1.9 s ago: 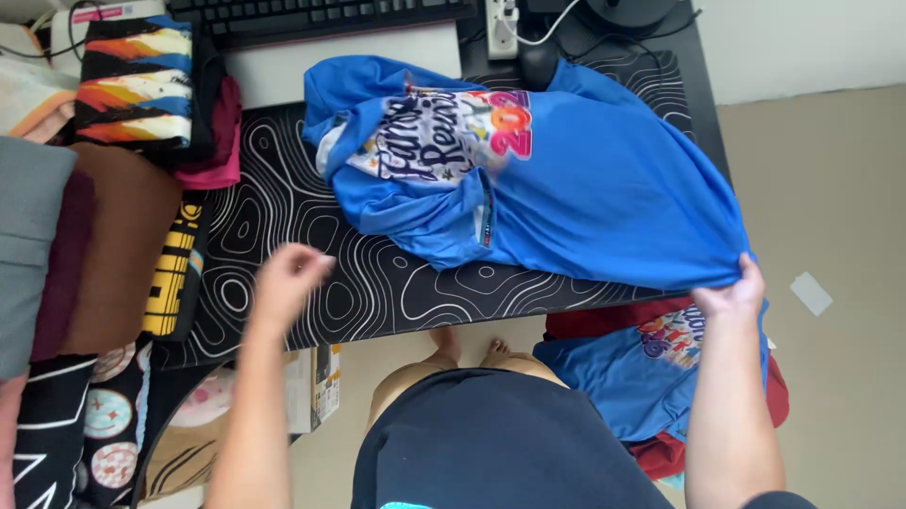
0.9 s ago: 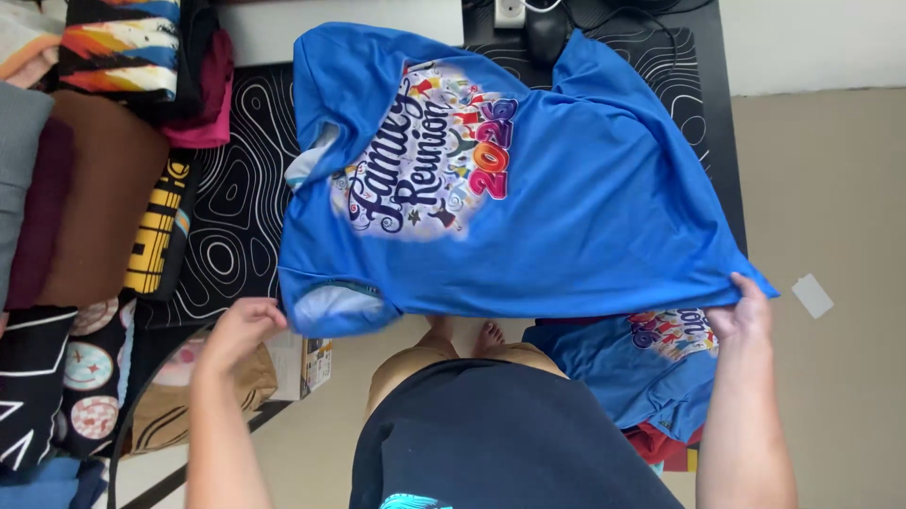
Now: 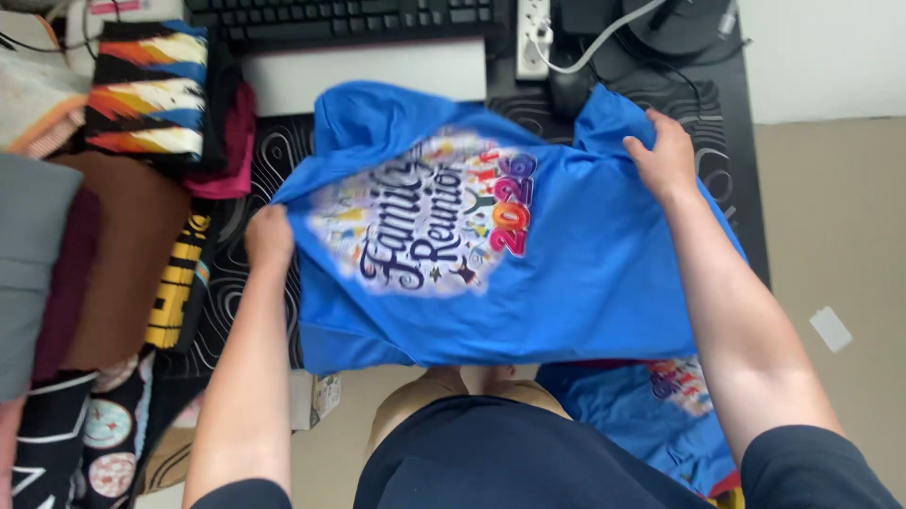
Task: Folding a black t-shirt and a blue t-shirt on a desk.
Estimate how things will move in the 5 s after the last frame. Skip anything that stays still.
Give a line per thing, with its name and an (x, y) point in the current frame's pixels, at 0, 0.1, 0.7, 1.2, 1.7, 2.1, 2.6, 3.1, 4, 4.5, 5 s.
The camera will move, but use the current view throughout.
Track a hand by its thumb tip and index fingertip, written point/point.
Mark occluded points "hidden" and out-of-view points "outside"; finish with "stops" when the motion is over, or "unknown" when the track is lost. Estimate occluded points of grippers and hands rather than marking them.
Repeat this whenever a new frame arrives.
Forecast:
blue printed t-shirt: (510, 247) (507, 242) (499, 236) (511, 207) (518, 247) (519, 251) (522, 241) (520, 249) (520, 239) (530, 185) (529, 185)
left hand: (281, 206)/(283, 209) (272, 205)/(273, 205) (344, 113)/(340, 117) (250, 133)/(256, 135) (337, 169)/(305, 166) (321, 200)/(332, 192) (294, 143)/(317, 112) (319, 226)/(328, 194) (302, 192)/(307, 189) (277, 1)/outside (304, 61)/(297, 43)
right hand: (625, 140)/(650, 109) (617, 119)/(657, 78) (649, 79)/(658, 76) (841, 110)/(833, 104) (792, 166)/(788, 180) (773, 185)/(792, 177) (801, 156)/(807, 125) (727, 202)/(736, 202) (788, 101)/(771, 109) outside (805, 38)/(800, 44)

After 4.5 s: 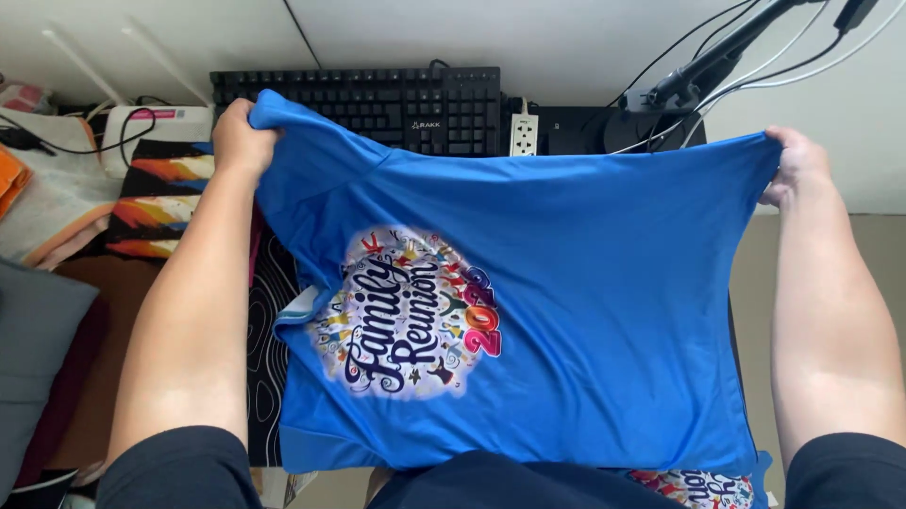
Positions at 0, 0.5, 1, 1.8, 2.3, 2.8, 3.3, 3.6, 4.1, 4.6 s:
blue printed t-shirt: (517, 304) (514, 313) (507, 352) (505, 374) (494, 374) (472, 387) (461, 373) (470, 376) (498, 361) (497, 364)
left hand: (280, 129)/(265, 116) (299, 193)/(293, 177) (315, 354)/(318, 333) (289, 351)/(250, 329) (279, 330)/(272, 329) (333, 329)/(348, 322) (277, 280)/(259, 245) (277, 274)/(268, 272) (309, 280)/(311, 281) (250, 260)/(278, 269)
right hand: (772, 123)/(763, 133) (779, 186)/(774, 188) (742, 313)/(725, 311) (643, 326)/(651, 309) (348, 435)/(315, 391) (392, 243)/(361, 234) (404, 248)/(369, 235) (363, 344)/(350, 340) (495, 330)/(493, 312) (604, 366)/(607, 359)

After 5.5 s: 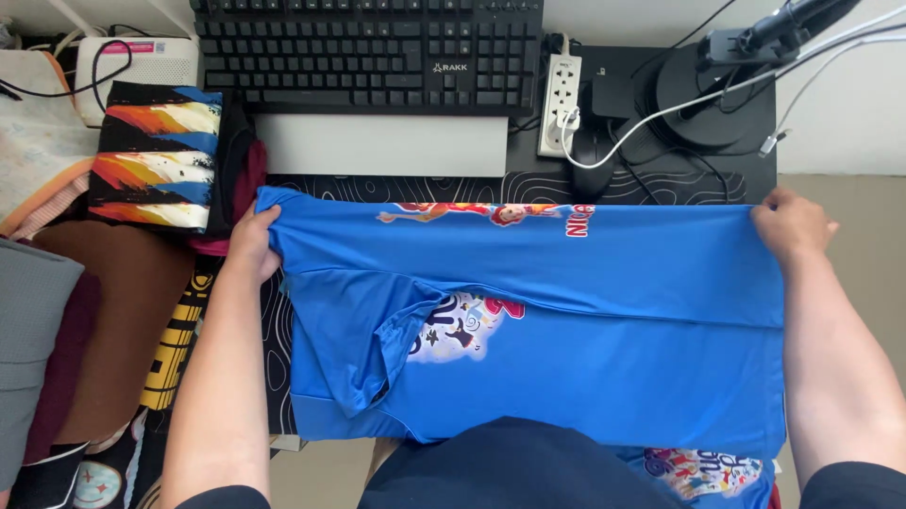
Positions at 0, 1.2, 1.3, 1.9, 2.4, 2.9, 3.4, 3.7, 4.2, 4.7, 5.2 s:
blue printed t-shirt: (531, 311) (527, 287) (527, 287) (523, 285) (517, 288) (523, 292) stops
left hand: (278, 206)/(285, 193) (262, 133)/(276, 142) (257, 132)/(271, 143) (302, 222)/(273, 201) (297, 242)/(293, 246) (318, 295)/(318, 296) (292, 227)/(319, 232) (320, 238)/(306, 221) (303, 262)/(283, 259) (291, 296)/(286, 302) (271, 306)/(280, 321)
right hand: (758, 210)/(763, 204) (429, 278)/(423, 260) (434, 279)/(430, 263) (435, 278)/(448, 269) (418, 291)/(415, 297) (419, 307)/(416, 315) (445, 243)/(419, 241) (439, 255)/(424, 241) (637, 283)/(643, 267) (672, 295)/(671, 279) (692, 312)/(692, 298)

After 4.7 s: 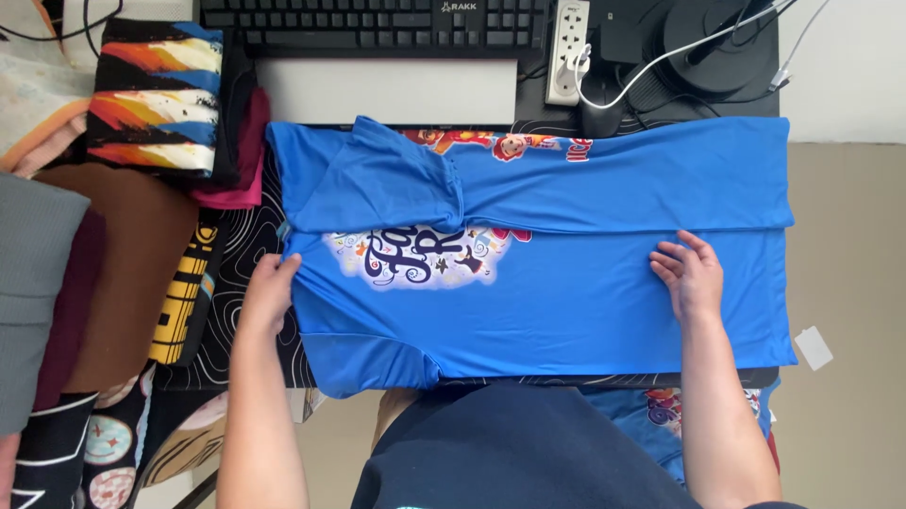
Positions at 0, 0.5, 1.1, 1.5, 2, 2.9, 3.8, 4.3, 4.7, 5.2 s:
blue printed t-shirt: (535, 254) (533, 256) (537, 257) (543, 258) (537, 263) (534, 269) (535, 270) (545, 277) (547, 242) (543, 232)
left hand: (301, 258)/(296, 266) (280, 268)/(289, 285) (290, 262)/(290, 254) (294, 256)/(292, 253) (267, 257)/(248, 245) (308, 383)/(310, 378) (350, 417)/(348, 414) (277, 345)/(302, 335) (295, 231)/(327, 231) (312, 190)/(338, 201)
right hand: (682, 246)/(680, 232) (701, 263)/(701, 249) (705, 257)/(702, 247) (707, 258)/(705, 247) (703, 262)/(700, 251) (782, 350)/(802, 359) (781, 360)/(779, 371) (865, 312)/(867, 304) (835, 232)/(820, 229) (795, 200)/(813, 194)

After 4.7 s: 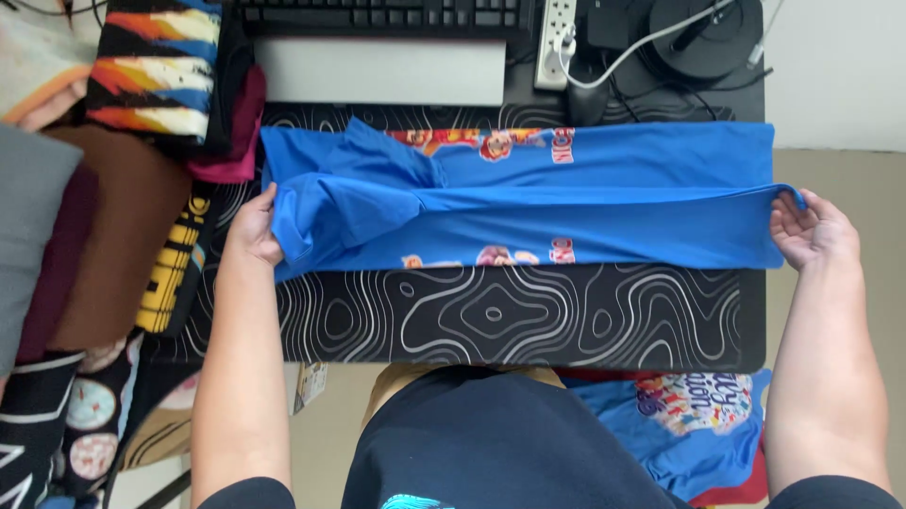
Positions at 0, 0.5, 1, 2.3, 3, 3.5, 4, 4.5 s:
blue printed t-shirt: (521, 198) (517, 187) (516, 176) (507, 178) (523, 186) (525, 183) (522, 189) (514, 228)
left hand: (273, 180)/(305, 184) (288, 136)/(316, 154) (305, 156)/(316, 145) (273, 237)/(262, 239) (272, 259)/(258, 230) (272, 246)/(257, 250) (280, 237)/(269, 232) (258, 271)/(249, 262)
right hand: (811, 190)/(796, 189) (769, 158)/(788, 153) (413, 198)/(405, 204) (428, 244)/(433, 228) (504, 236)/(504, 224) (764, 227)/(797, 238) (749, 234)/(770, 235) (758, 290)/(761, 278)

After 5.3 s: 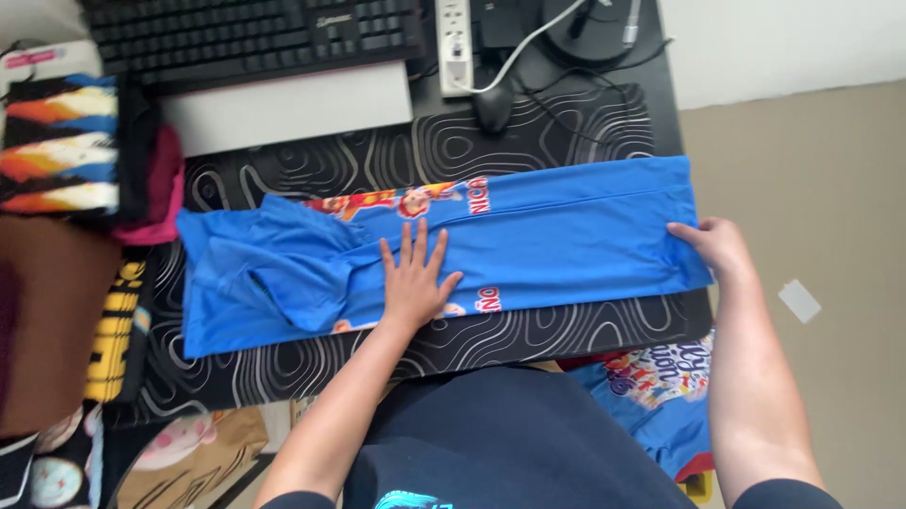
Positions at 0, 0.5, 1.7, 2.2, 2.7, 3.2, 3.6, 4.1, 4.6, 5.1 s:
blue printed t-shirt: (453, 250) (437, 242) (395, 245) (395, 244) (391, 241) (373, 244) (338, 246) (334, 240) (328, 238) (343, 244)
left hand: (460, 275)/(444, 232) (542, 266)/(538, 228) (494, 215)/(475, 178) (527, 274)/(520, 230) (507, 291)/(514, 265) (453, 199)/(470, 201) (405, 171)/(448, 181) (406, 176)/(443, 182) (406, 223)/(393, 187) (460, 298)/(457, 252)
right hand: (673, 227)/(692, 236) (622, 222)/(648, 181) (514, 251)/(526, 209) (526, 207)/(526, 170) (570, 264)/(599, 253) (508, 266)/(514, 246) (401, 301)/(417, 295) (416, 262)/(426, 226) (430, 235)/(436, 198) (446, 206)/(461, 168)

